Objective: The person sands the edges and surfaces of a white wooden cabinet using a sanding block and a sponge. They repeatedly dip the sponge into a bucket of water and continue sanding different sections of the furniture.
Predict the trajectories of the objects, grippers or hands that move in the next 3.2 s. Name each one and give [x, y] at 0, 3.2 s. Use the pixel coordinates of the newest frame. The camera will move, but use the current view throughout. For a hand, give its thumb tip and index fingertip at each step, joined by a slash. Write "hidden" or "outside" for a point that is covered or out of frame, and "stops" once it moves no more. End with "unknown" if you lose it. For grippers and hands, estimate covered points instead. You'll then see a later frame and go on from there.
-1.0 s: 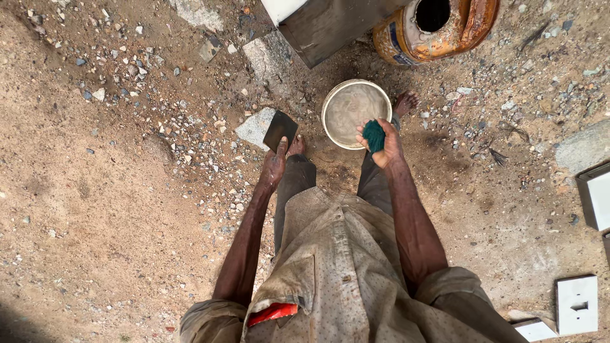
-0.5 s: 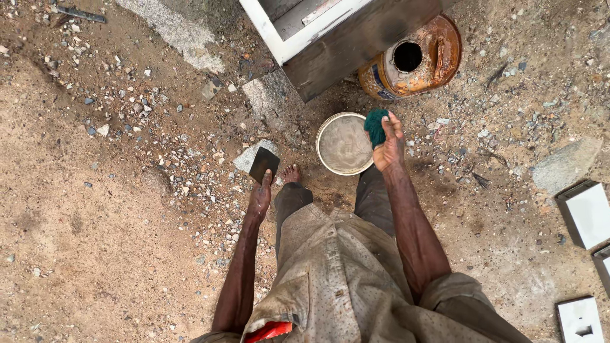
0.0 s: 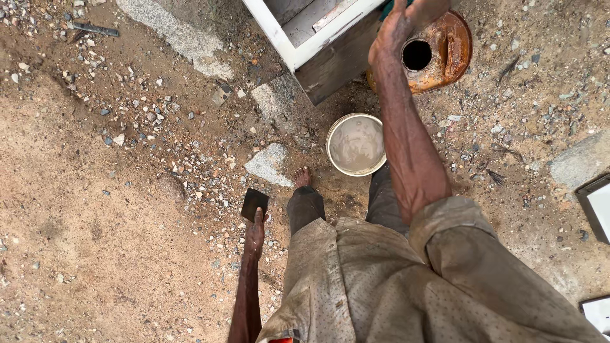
green sponge: [386, 10] [334, 27]
right hand: outside [340, 41]/[327, 36]

